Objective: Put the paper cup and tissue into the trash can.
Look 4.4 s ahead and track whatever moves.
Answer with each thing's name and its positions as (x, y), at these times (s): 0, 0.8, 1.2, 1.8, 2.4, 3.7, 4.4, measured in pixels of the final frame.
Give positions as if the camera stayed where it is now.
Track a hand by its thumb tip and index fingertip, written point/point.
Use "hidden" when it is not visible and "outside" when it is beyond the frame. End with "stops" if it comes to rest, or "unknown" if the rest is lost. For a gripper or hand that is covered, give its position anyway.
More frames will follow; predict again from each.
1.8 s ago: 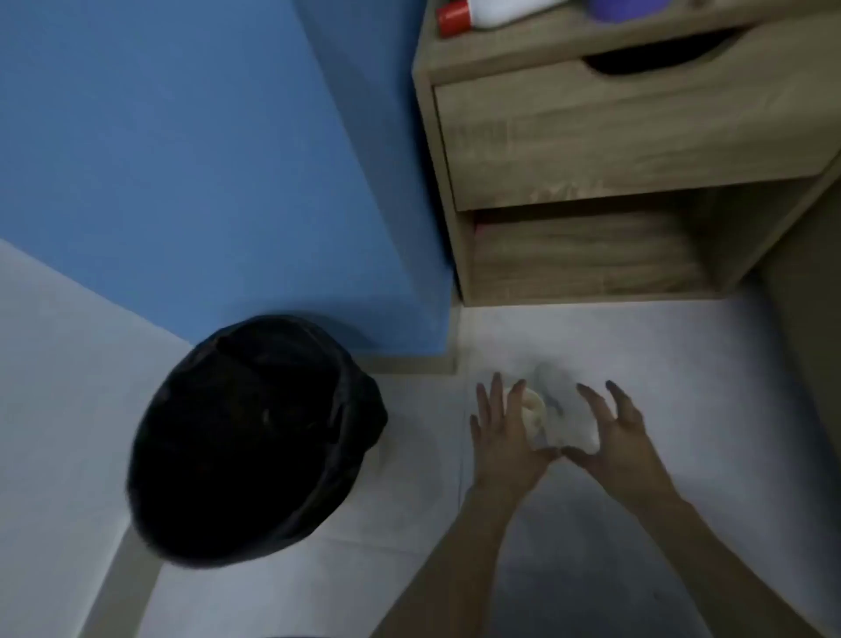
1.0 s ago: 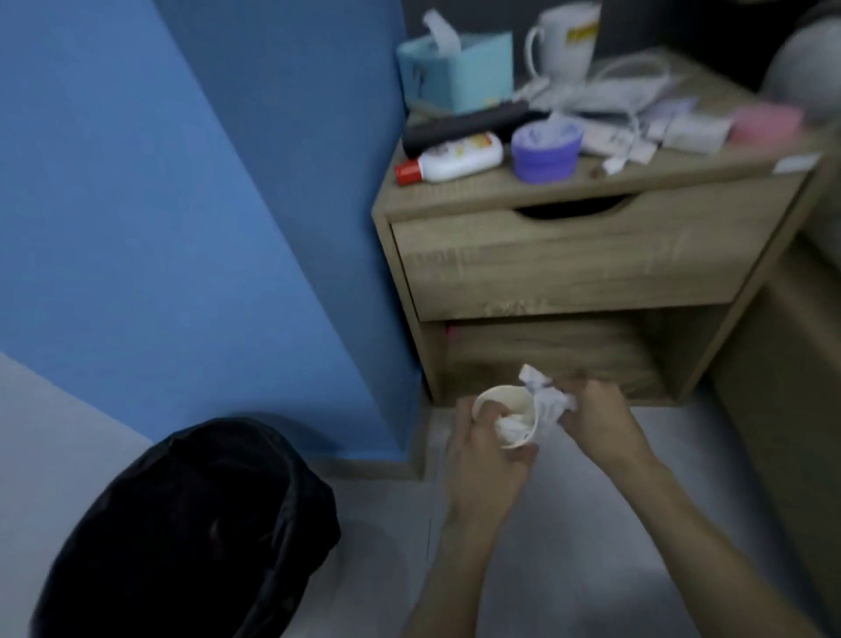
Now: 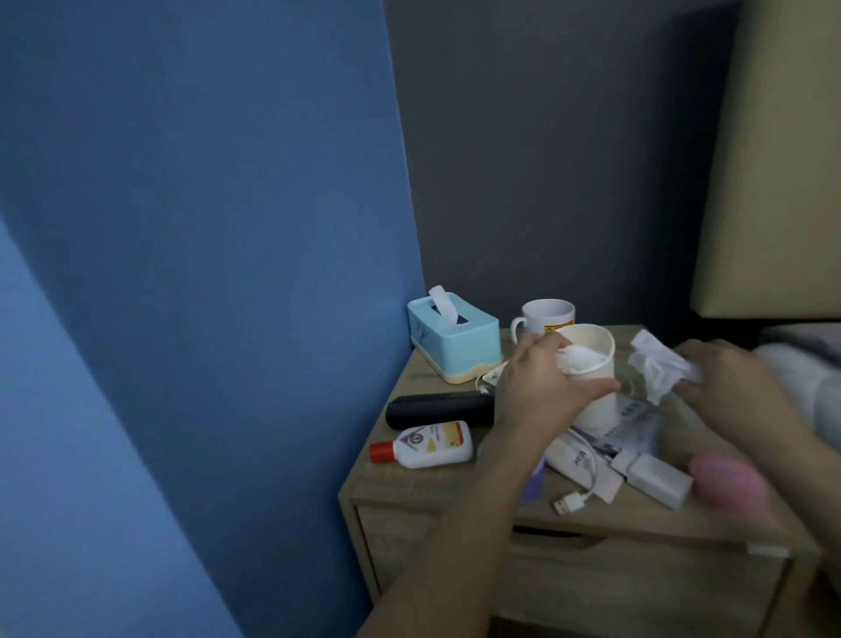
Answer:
white paper cup: (586, 372) (425, 364) (406, 407) (411, 437) (411, 425) (397, 434) (397, 434)
crumpled white tissue: (660, 366) (473, 366) (441, 417) (445, 447) (451, 455) (453, 470) (453, 470)
left hand: (620, 380)/(574, 346) (445, 365)/(415, 339) (428, 420)/(401, 392) (426, 442)/(402, 415) (439, 455)/(409, 390) (462, 571)/(452, 488) (440, 441)/(442, 386)
right hand: (679, 385)/(681, 369) (481, 373)/(476, 350) (435, 431)/(433, 419) (451, 464)/(442, 443) (465, 487)/(455, 474) outside/(477, 570) (518, 406)/(507, 354)

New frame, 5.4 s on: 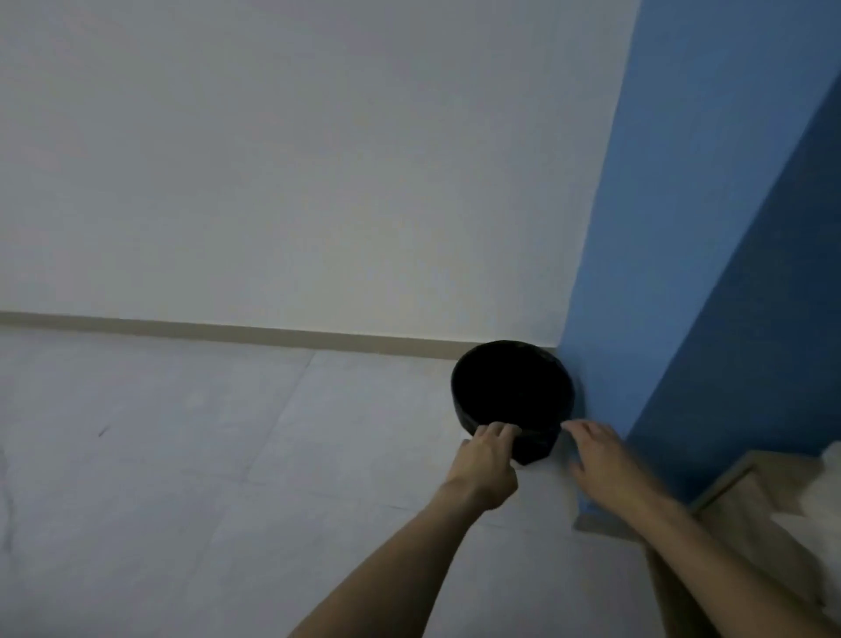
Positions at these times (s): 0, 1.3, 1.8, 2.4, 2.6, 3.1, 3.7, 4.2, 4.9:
trash can with black liner: (513, 395) (517, 422) (523, 569) (535, 611) stops
left hand: (502, 463)/(518, 426) (489, 478)/(496, 471) outside outside/(725, 613) outside outside outside outside outside
right hand: (573, 453)/(563, 414) (531, 532)/(519, 505) outside outside/(815, 600) outside outside outside outside outside

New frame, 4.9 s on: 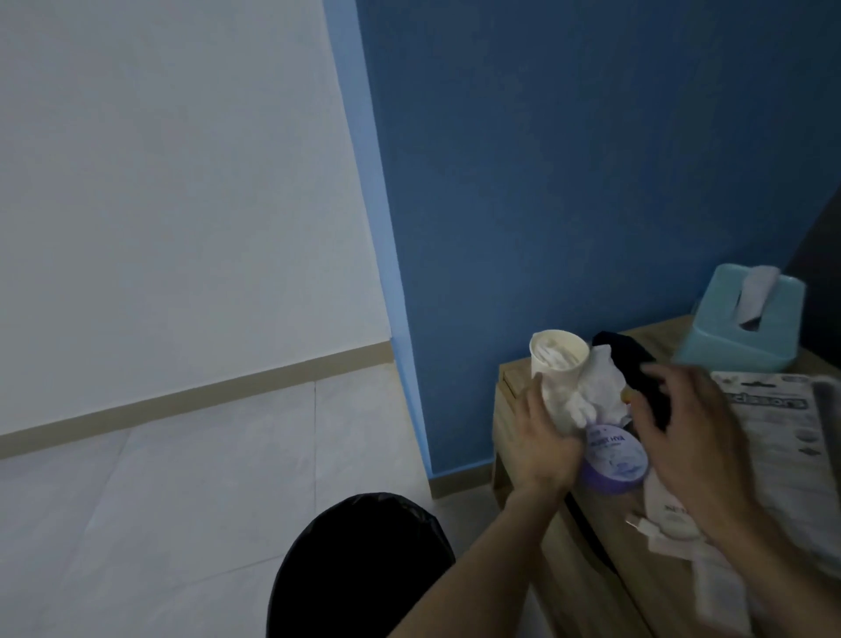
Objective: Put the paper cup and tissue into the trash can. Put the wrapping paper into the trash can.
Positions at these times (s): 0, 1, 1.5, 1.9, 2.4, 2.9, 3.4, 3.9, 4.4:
white paper cup: (559, 363) (541, 353) (399, 509) (387, 592) hidden hidden hidden hidden hidden
crumpled white tissue: (576, 410) (514, 406) (372, 530) (358, 602) (357, 584) (357, 584) (357, 584) hidden hidden
crumpled white tissue: (605, 384) (605, 384) (605, 384) (605, 384) (605, 384) (580, 392) (589, 396) (606, 393) (626, 381)
scissors packaging card: (784, 454) (784, 454) (784, 454) (784, 454) (784, 454) (784, 454) (784, 454) (763, 471) (814, 451)
left hand: (588, 420)/(548, 378) (484, 408)/(488, 423) (342, 533)/(349, 545) (345, 602)/(344, 601) (480, 455)/(468, 424) (575, 423)/(573, 399) (580, 428)/(580, 410) (596, 423)/(598, 401) (610, 404)/(617, 380)
right hand: (622, 387)/(638, 361) (548, 374)/(548, 364) (410, 539)/(403, 523) outside/(390, 625) (522, 459)/(520, 432) (612, 423)/(623, 415) (760, 451)/(810, 412) (759, 464)/(789, 436) outside

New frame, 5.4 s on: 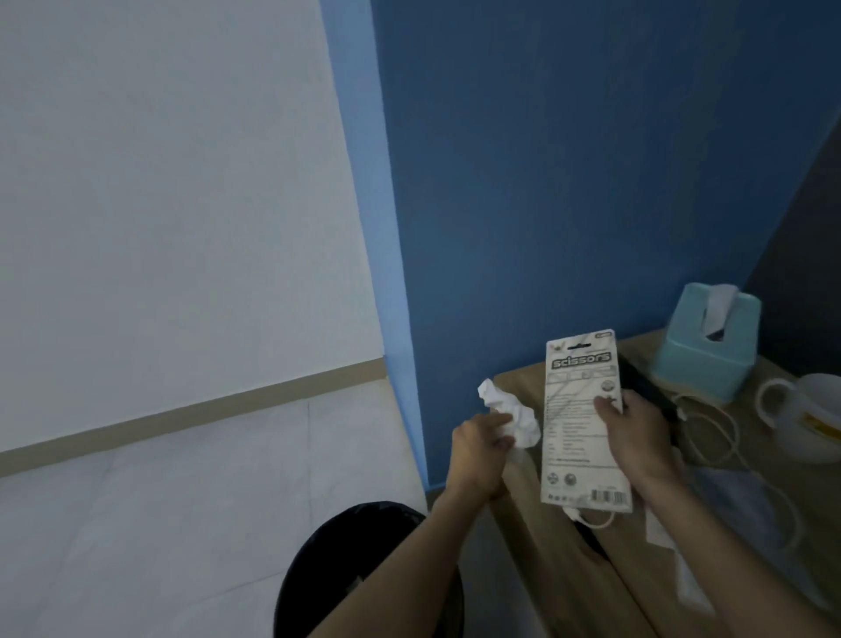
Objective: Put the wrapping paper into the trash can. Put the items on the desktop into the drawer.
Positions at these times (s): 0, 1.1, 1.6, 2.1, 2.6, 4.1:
crumpled white tissue: (511, 413) (375, 619) (329, 431) stops
trash can with black liner: (365, 574) (365, 574) (353, 602) (344, 569) (324, 486) (333, 420)
scissors packaging card: (583, 421) (376, 616) (376, 616) (376, 616) (376, 616) hidden
left hand: (498, 442)/(498, 419) outside/(350, 616) outside outside/(347, 607) (306, 547)/(312, 502) (585, 519)/(567, 508)
right hand: (594, 399)/(585, 397) (393, 600)/(404, 584) (422, 616)/(437, 569) (395, 580)/(406, 539) (353, 537)/(367, 493) (628, 520)/(628, 484)

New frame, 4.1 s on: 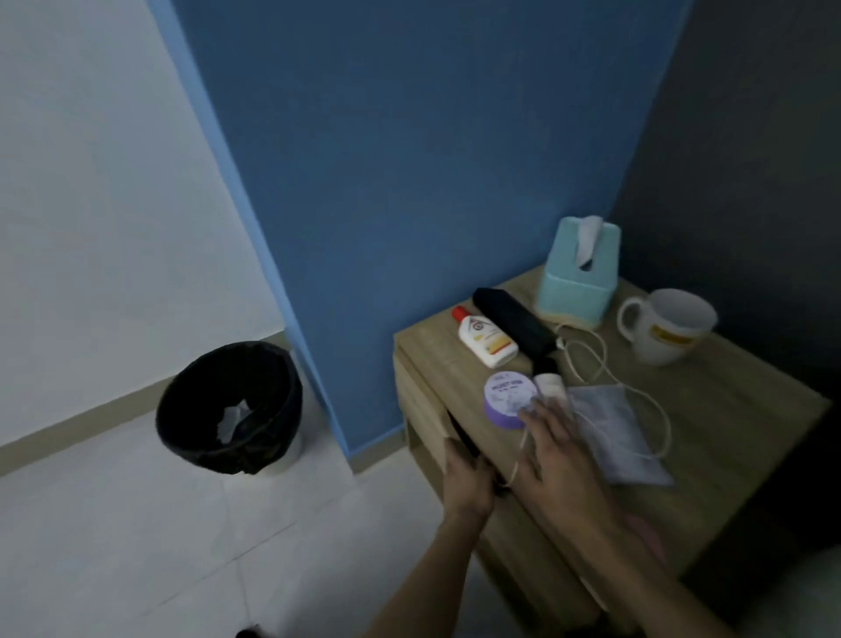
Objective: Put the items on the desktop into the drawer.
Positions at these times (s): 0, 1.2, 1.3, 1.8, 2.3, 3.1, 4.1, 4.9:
wooden drawer: (486, 497) (474, 497) (473, 495) (479, 499) (457, 501) (430, 498) (434, 487) (434, 487)
purple round jar: (510, 399) (510, 399) (510, 399) (510, 399) (510, 399) (510, 399) (518, 391) (428, 405)
pink round jar: (645, 535) (645, 535) (645, 535) (645, 535) (645, 535) (645, 535) (649, 515) (515, 449)
left hand: (492, 457)/(476, 450) (490, 455)/(450, 453) (486, 457)/(452, 453) (483, 466)/(456, 457) (431, 495)/(397, 467) (370, 529)/(337, 503) (547, 409)/(511, 375) (454, 418)/(411, 389)
right hand: (525, 453)/(524, 418) (527, 469)/(544, 464) (525, 466)/(544, 460) (521, 469)/(542, 451) (510, 483)/(532, 434) (517, 473)/(547, 468) (637, 513)/(642, 494) (489, 466)/(504, 410)

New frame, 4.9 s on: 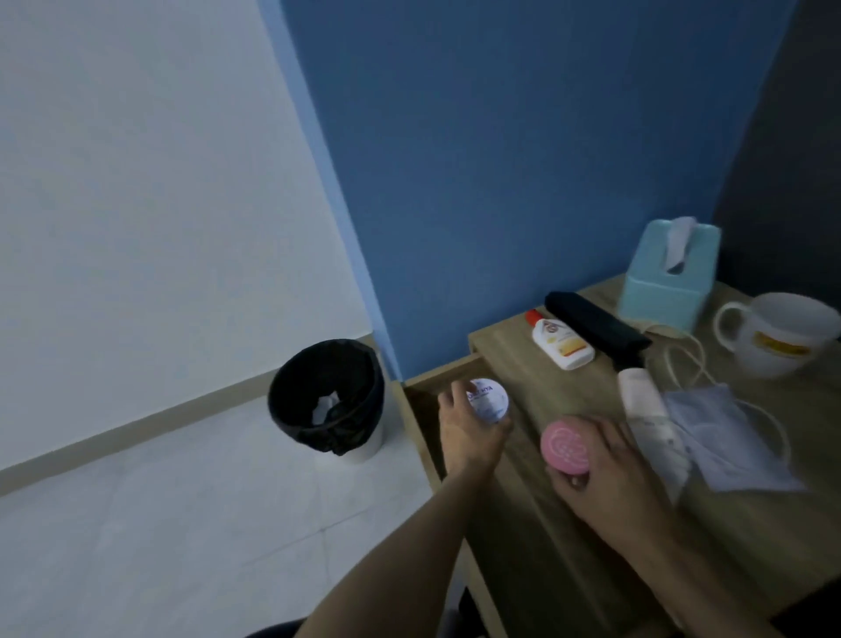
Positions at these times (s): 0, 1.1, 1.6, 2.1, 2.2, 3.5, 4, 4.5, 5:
purple round jar: (485, 401) hidden (423, 437) (428, 424) stops
pink round jar: (568, 446) (465, 420) (462, 433) (463, 425) (461, 424) (471, 422) stops
white bottle with red cap: (560, 341) (560, 341) (560, 341) (560, 341) (560, 341) (551, 336) (519, 343) (446, 388) (449, 426)
long black case: (597, 325) (597, 325) (597, 325) (597, 325) (597, 325) (581, 324) (564, 325) (485, 369) (485, 400)
right hand: (542, 461)/(559, 409) (463, 431)/(458, 395) (448, 424)/(452, 420) (461, 421)/(459, 393) (455, 418)/(455, 386) (590, 341)/(609, 308) (569, 345)/(587, 311) (489, 395)/(504, 354) (493, 448)/(505, 406)

